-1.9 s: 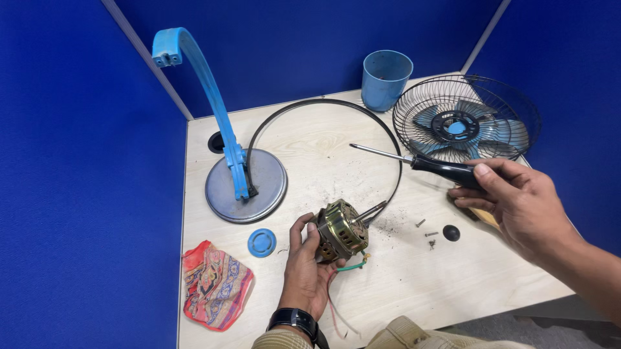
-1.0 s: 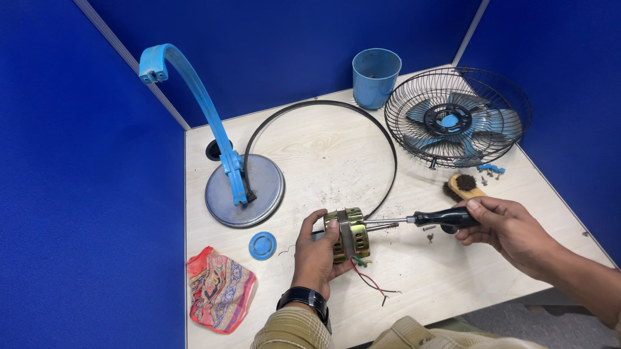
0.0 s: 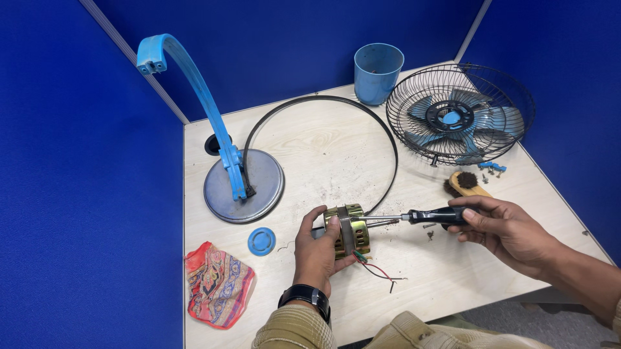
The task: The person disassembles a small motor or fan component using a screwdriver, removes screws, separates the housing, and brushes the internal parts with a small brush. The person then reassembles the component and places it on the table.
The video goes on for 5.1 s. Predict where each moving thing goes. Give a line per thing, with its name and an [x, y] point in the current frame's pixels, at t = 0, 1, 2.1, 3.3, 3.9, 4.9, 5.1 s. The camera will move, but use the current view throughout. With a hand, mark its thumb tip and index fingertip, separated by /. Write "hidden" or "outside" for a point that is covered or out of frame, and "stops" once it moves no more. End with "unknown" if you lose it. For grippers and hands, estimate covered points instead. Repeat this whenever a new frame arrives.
left hand: [336, 219]/[328, 208] [337, 220]/[329, 208] [346, 233]/[328, 215] stops
right hand: [467, 212]/[448, 205] [448, 201]/[438, 201] [454, 175]/[442, 191] [467, 192]/[454, 199] [459, 191]/[445, 202] [465, 192]/[453, 194] [458, 189]/[444, 195]

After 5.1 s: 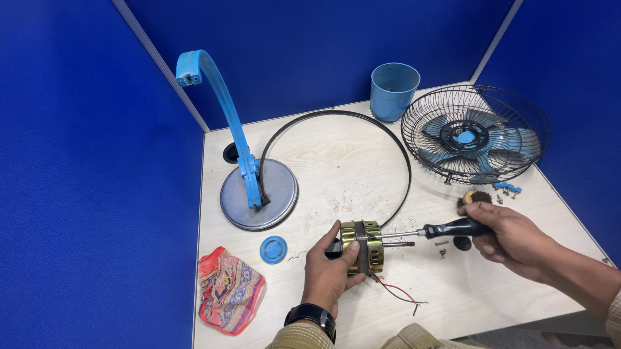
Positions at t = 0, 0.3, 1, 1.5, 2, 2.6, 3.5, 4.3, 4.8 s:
left hand: [356, 245]/[339, 225] [355, 242]/[339, 225] [360, 240]/[332, 218] [356, 241]/[345, 227] [349, 243]/[347, 235] stops
right hand: [473, 209]/[458, 214] [484, 219]/[472, 213] [466, 207]/[464, 217] [470, 206]/[456, 211] [478, 223]/[468, 212] [463, 208]/[458, 219] [473, 210]/[468, 211] [461, 200]/[460, 214] [477, 207]/[468, 211]

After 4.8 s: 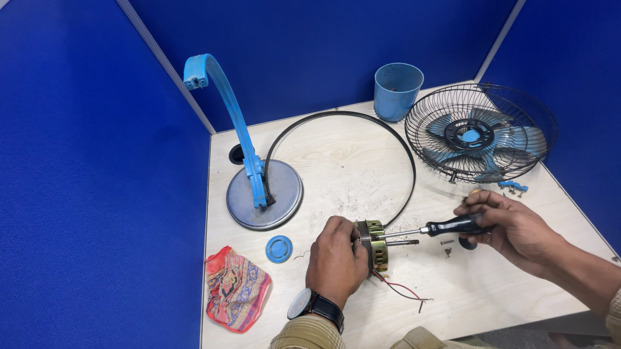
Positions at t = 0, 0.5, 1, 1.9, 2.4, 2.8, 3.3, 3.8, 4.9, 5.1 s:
black-handled screwdriver: [439, 228] [440, 227] [440, 228] [440, 229] [440, 226] [440, 229] [458, 219] [464, 200] [441, 203] [441, 203]
right hand: [483, 206]/[473, 210] [473, 200]/[467, 211] [479, 208]/[472, 211] [473, 207]/[466, 211] [470, 190]/[460, 208] [476, 208]/[469, 210] [496, 202]/[495, 208] [500, 201]/[483, 203] [384, 239]/[384, 231] [389, 229]/[392, 222]

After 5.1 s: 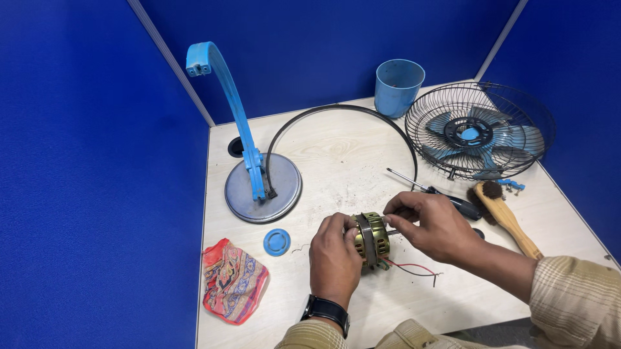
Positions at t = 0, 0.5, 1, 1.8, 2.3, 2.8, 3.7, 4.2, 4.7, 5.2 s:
left hand: [352, 230]/[351, 227] [356, 228]/[353, 228] [359, 231]/[355, 231] [358, 223]/[358, 222] [357, 220]/[357, 219] [358, 217]/[358, 218] [359, 215]/[358, 214] [357, 215]/[357, 214] stops
right hand: [386, 222]/[389, 214] [376, 227]/[373, 222] [373, 232]/[370, 228] [364, 211]/[373, 226] [364, 216]/[372, 230] [363, 211]/[368, 227] [366, 212]/[368, 220] [366, 212]/[370, 223] [362, 219]/[363, 218] [361, 215]/[363, 218]

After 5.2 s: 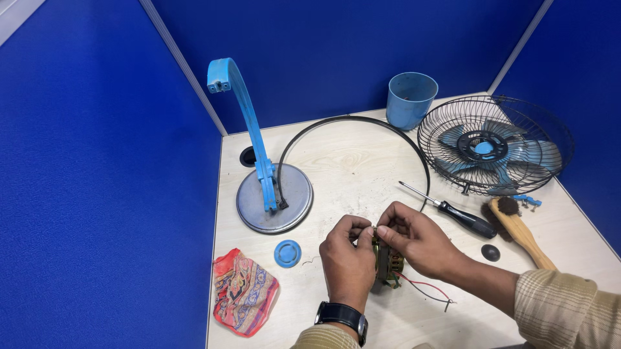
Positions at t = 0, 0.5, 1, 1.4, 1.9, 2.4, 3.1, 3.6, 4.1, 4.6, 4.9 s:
motor housing screw: hidden hidden [393, 204] [414, 222] [438, 243] [459, 261] [454, 260] [467, 261] stops
left hand: [368, 229]/[368, 228] [371, 230]/[367, 224] [399, 259]/[374, 224] [399, 264]/[376, 230] [397, 261]/[372, 230] [398, 263]/[374, 228] [400, 274]/[370, 229] [401, 283]/[372, 231] [404, 292]/[366, 237] [402, 307]/[367, 246] [406, 295]/[370, 236]
right hand: [376, 229]/[377, 231] [378, 228]/[379, 233] [401, 202]/[395, 208] [485, 234]/[483, 236] [472, 268]/[475, 264] [463, 268]/[471, 266] [461, 264]/[473, 264] [485, 271]/[493, 268] [473, 237]/[479, 217] [465, 240]/[469, 228] [428, 239]/[428, 233]

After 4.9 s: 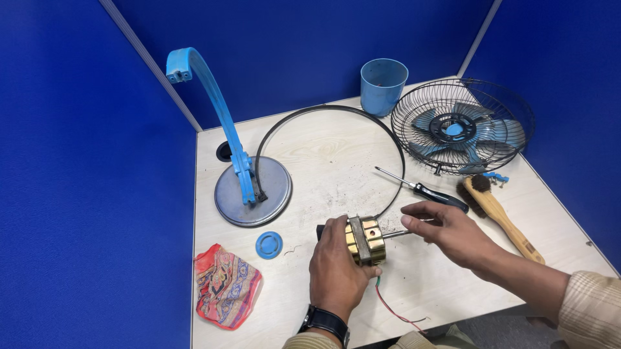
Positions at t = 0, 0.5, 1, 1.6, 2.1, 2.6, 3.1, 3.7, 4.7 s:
black-handled screwdriver: [426, 192] [426, 192] [426, 192] [423, 193] [445, 207] [433, 214] stops
left hand: [382, 275]/[345, 220] [383, 274]/[351, 215] [379, 280]/[355, 227] [370, 276]/[354, 223] [369, 264]/[338, 218] stops
right hand: [402, 219]/[403, 214] [380, 241]/[381, 219] [380, 255]/[375, 222] [442, 216]/[449, 194] [490, 194]/[476, 207] [473, 192]/[464, 210] [477, 196]/[471, 214] stops

